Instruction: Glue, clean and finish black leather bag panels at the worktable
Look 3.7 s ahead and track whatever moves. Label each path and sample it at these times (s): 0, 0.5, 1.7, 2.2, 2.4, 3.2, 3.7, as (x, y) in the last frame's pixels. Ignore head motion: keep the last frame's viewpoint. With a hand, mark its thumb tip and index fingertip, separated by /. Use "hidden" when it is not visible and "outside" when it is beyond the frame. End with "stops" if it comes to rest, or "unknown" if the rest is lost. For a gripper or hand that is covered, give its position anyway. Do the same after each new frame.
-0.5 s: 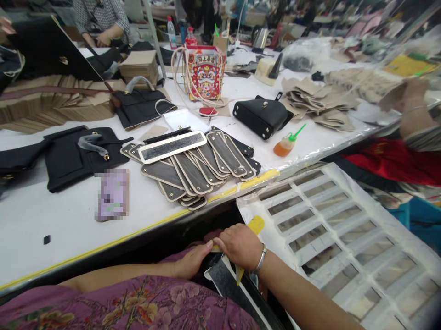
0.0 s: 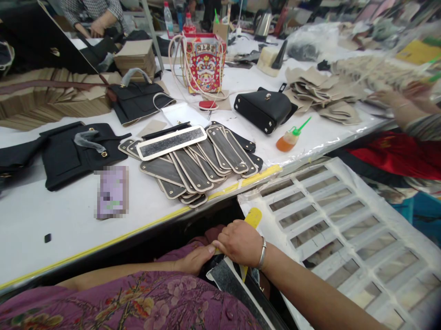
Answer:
yellow plastic scraper: (252, 223) (257, 227) (268, 244) (256, 222) (254, 221) (261, 222) (274, 247)
black leather handbag: (238, 291) (239, 290) (235, 293) (246, 302) (245, 300) (243, 287) (244, 297)
right hand: (213, 244)/(222, 242) (217, 241)/(224, 243) (224, 242)/(229, 250) (216, 243)/(225, 242) (215, 243)/(224, 242) (224, 245)/(232, 244) (229, 249)/(234, 252)

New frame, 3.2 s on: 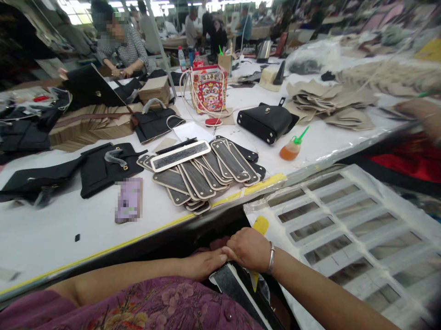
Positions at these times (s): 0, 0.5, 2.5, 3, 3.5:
yellow plastic scraper: (260, 228) (274, 254) hidden outside (181, 306)
black leather handbag: (241, 293) (241, 304) outside outside outside
left hand: (226, 256)/(238, 255) (230, 258)/(236, 265) (189, 276)/(214, 249) (191, 298)/(224, 253) (213, 241)/(232, 258)
right hand: (223, 249)/(232, 251) (228, 254)/(234, 259) unknown

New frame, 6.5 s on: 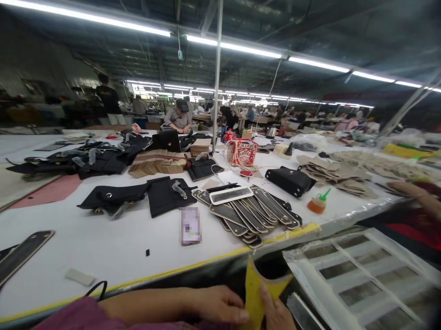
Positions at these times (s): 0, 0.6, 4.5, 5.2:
yellow plastic scraper: (259, 293) (210, 238) stops
left hand: (246, 306)/(244, 317) (214, 254)/(214, 256) (308, 317)/(308, 305) (322, 316)/(308, 300)
right hand: (249, 278)/(246, 289) (241, 285)/(237, 292) outside outside

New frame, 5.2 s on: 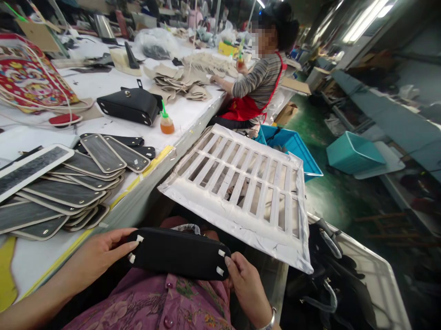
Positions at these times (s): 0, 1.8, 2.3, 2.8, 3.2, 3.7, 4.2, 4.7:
black base panel with four studs: (179, 254) (162, 248) (161, 247) (173, 251) (186, 254) (176, 254) stops
left hand: (140, 245)/(143, 231) (124, 236)/(121, 231) (124, 240)/(123, 233) (127, 238)/(133, 230) (173, 249)/(188, 231) (214, 279)/(222, 249) (217, 275)/(223, 250) (203, 286)/(211, 235)

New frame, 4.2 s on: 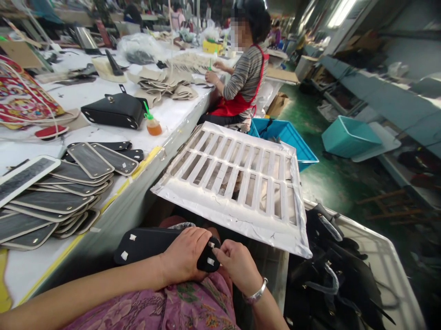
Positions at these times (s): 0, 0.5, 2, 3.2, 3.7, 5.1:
left hand: (207, 265)/(213, 240) (194, 276)/(200, 227) (167, 263)/(176, 230) (165, 265)/(176, 229) (168, 258)/(181, 230) (205, 268)/(214, 238)
right hand: (216, 249)/(222, 259) (215, 245)/(222, 237) (182, 240)/(185, 235) (208, 245)/(221, 259) (215, 246)/(222, 261) (216, 250)/(223, 265)

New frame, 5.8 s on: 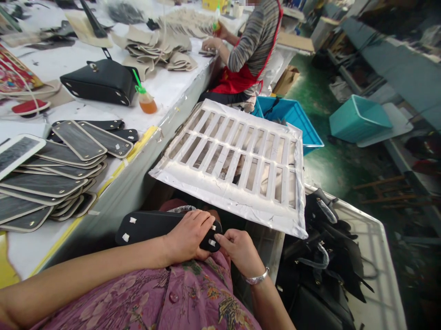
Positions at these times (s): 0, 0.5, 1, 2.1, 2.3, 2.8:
black leather handbag: (181, 210) (179, 208) (169, 236) (147, 231) (146, 234) (148, 241)
black base panel with four studs: (169, 230) (170, 229) (174, 229) (152, 226) stops
left hand: (209, 250)/(215, 224) (209, 248)/(215, 222) (144, 224)/(143, 210) (112, 220)/(105, 225) (107, 217)/(119, 209) (114, 225)/(129, 209)
right hand: (217, 234)/(224, 248) (217, 234)/(224, 246) (196, 234)/(212, 208) (140, 240)/(128, 220) (140, 240)/(128, 219) (168, 217)/(170, 202)

